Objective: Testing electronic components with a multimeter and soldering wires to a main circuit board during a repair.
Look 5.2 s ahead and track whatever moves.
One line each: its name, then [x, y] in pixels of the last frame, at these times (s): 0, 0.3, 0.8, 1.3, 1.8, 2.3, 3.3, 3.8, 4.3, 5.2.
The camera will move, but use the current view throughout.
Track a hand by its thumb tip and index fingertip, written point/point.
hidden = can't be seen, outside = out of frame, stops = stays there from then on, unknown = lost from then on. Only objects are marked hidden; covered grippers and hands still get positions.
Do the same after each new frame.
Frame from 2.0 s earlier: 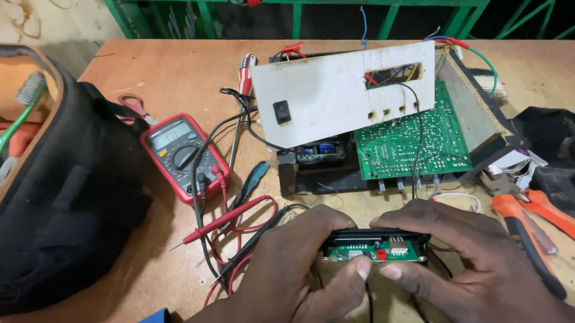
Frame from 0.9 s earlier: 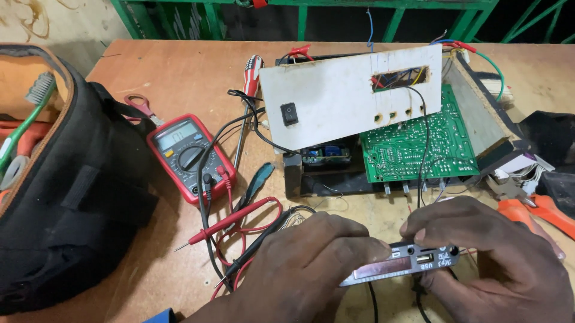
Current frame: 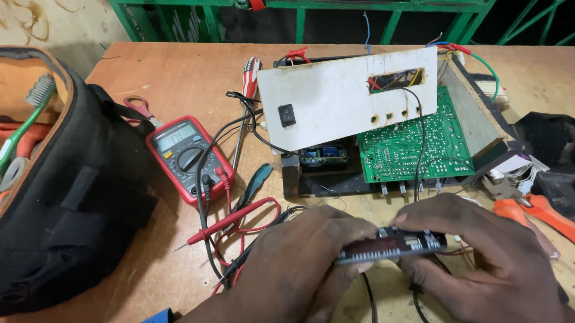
black MP3 player module with green circuit board: [391, 247] [385, 241] [383, 245] [384, 245] [386, 245] [387, 241] [385, 252] [376, 261] [376, 261] [384, 229]
left hand: [363, 262]/[371, 232] [369, 262]/[365, 223] [371, 264]/[357, 223] [369, 266]/[357, 225] [368, 267]/[356, 226] [368, 265]/[362, 227] [367, 266]/[350, 252] [354, 246]/[344, 212] [305, 228]/[299, 210] [325, 206]/[319, 205]
right hand: [405, 252]/[404, 221] [392, 254]/[392, 217] [397, 263]/[393, 219] [399, 266]/[393, 217] [403, 265]/[396, 218] [397, 255]/[391, 217] [501, 141]/[482, 153] [419, 204]/[410, 194] [403, 229]/[389, 205] [405, 224]/[398, 224]

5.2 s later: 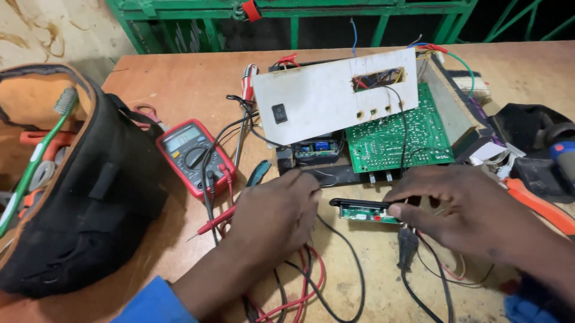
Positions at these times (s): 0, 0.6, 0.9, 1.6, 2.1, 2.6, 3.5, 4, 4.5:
black MP3 player module with green circuit board: [367, 211] [364, 215] [352, 213] [352, 213] [352, 213] [352, 213] [351, 214] [359, 213] [360, 213]
thin silver solder wire: [322, 179] [338, 177] [355, 231] [385, 186] [356, 244] [360, 252] [335, 212] [288, 211] [288, 209]
left hand: [318, 196]/[313, 196] [342, 227]/[340, 225] [346, 236]/[342, 238] [256, 223]/[289, 201] [366, 258]/[361, 241] [363, 259]/[350, 253] [332, 224]/[325, 225] [349, 249]/[345, 243] [349, 242]/[351, 234]
right hand: [390, 209]/[385, 210] [370, 247]/[350, 198] [371, 237]/[360, 231] [434, 175]/[414, 170] [365, 247]/[366, 261] [366, 248]/[373, 263] [369, 219]/[360, 212] [374, 213]/[361, 210] [376, 211]/[366, 211]

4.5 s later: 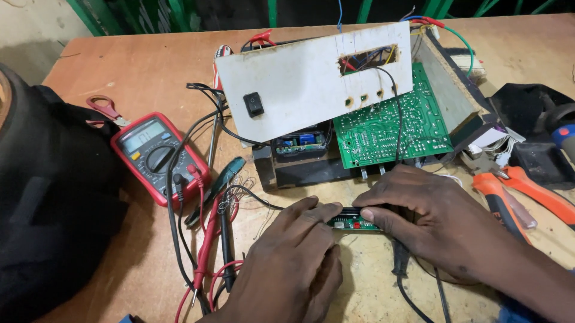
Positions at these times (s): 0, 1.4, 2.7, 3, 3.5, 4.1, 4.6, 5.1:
black MP3 player module with green circuit board: [350, 219] [343, 205] [255, 229] stops
white front panel with switch and slot: [314, 83] [314, 83] [349, 69] [327, 76] [315, 67] [325, 50] [324, 84] [324, 95]
thin silver solder wire: [268, 215] [223, 190] hidden hidden hidden hidden hidden hidden
left hand: [340, 251]/[341, 240] [267, 249]/[259, 241] [346, 145]/[348, 62] [320, 117]/[326, 42] [327, 111]/[312, 29] [322, 112]/outside [299, 142]/[328, 39] [313, 148]/[338, 42]
right hand: [368, 210]/[356, 209] [371, 206]/[363, 197] [376, 124]/[384, 105] [363, 118]/[374, 109] [378, 105]/[376, 114] [394, 120]/[391, 129] outside/[487, 76] [494, 115]/[572, 84]

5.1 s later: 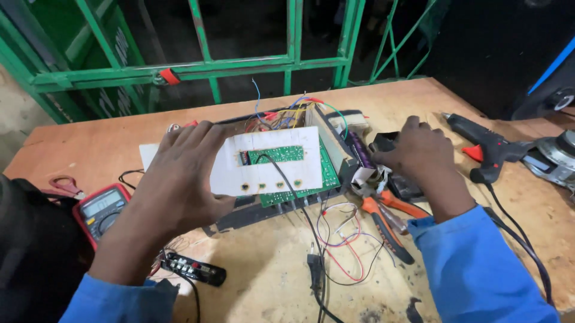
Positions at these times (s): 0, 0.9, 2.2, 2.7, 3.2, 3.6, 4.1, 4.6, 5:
white front panel with switch and slot: [234, 164] [231, 164] [201, 151] [180, 199] [170, 185] stops
black power plug with cord: [314, 267] [314, 267] [314, 267] [314, 267] [314, 267] [316, 275] [384, 121] [361, 132] [377, 149]
thin black wire: [352, 284] [352, 284] [352, 284] [352, 284] [352, 284] [352, 284] [352, 284] [352, 284] [299, 244]
left hand: [235, 199]/[239, 131] [229, 199]/[233, 132] [217, 171]/[238, 164] [184, 217]/[199, 200] [242, 242]/[254, 182] [288, 197]/[268, 188] [283, 191]/[250, 175] [307, 232]/[294, 242] [293, 209]/[289, 224]
right hand: [371, 157]/[411, 132] [392, 188]/[435, 169] unknown

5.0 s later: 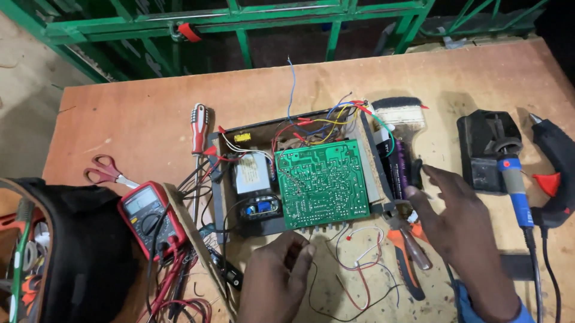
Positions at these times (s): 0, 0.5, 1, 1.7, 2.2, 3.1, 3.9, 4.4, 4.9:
thin black wire: [312, 283] [325, 299] [333, 247] [313, 247] [308, 269] [329, 277] [336, 271] [317, 252] [315, 297]
left hand: [311, 247]/[305, 260] [307, 277]/[306, 289] [263, 272]/[264, 280] [190, 278]/[199, 259] [224, 307]/[230, 292] [297, 294]/[312, 306] [307, 290]/[313, 299] [289, 275]/[300, 272] [293, 273]/[299, 268]
right hand: [414, 192]/[424, 170] [342, 276]/[336, 266] [406, 233]/[399, 241] [412, 243]/[403, 236] [386, 255]/[376, 248] [347, 282]/[334, 284] [333, 286]/[333, 286] [313, 256]/[316, 259] [371, 191]/[384, 173]

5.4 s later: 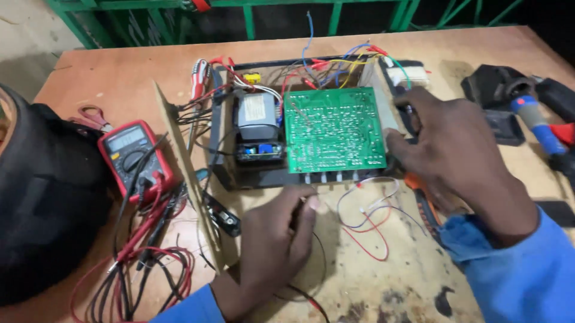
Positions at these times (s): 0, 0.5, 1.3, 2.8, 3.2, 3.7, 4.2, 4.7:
thin black wire: [322, 256] [315, 248] [311, 243] [306, 268] [302, 271] [239, 211] [226, 213] hidden
bunch of red, white and blue connector wires: [370, 214] [370, 214] [326, 216] [348, 232] [341, 231] [351, 201] [345, 188] [333, 204]
left hand: [312, 203]/[318, 201] [311, 201]/[308, 207] [303, 191]/[299, 206] [309, 219]/[309, 199] [306, 206]/[306, 193] [302, 235]/[313, 213] [287, 219]/[303, 201] [307, 219]/[294, 204]
right hand: [388, 134]/[399, 99] [395, 147]/[400, 112] [339, 227]/[349, 231] [357, 216]/[379, 212] [347, 239]/[343, 231] [354, 186]/[356, 190] [374, 180]/[355, 172] [337, 199]/[328, 209]

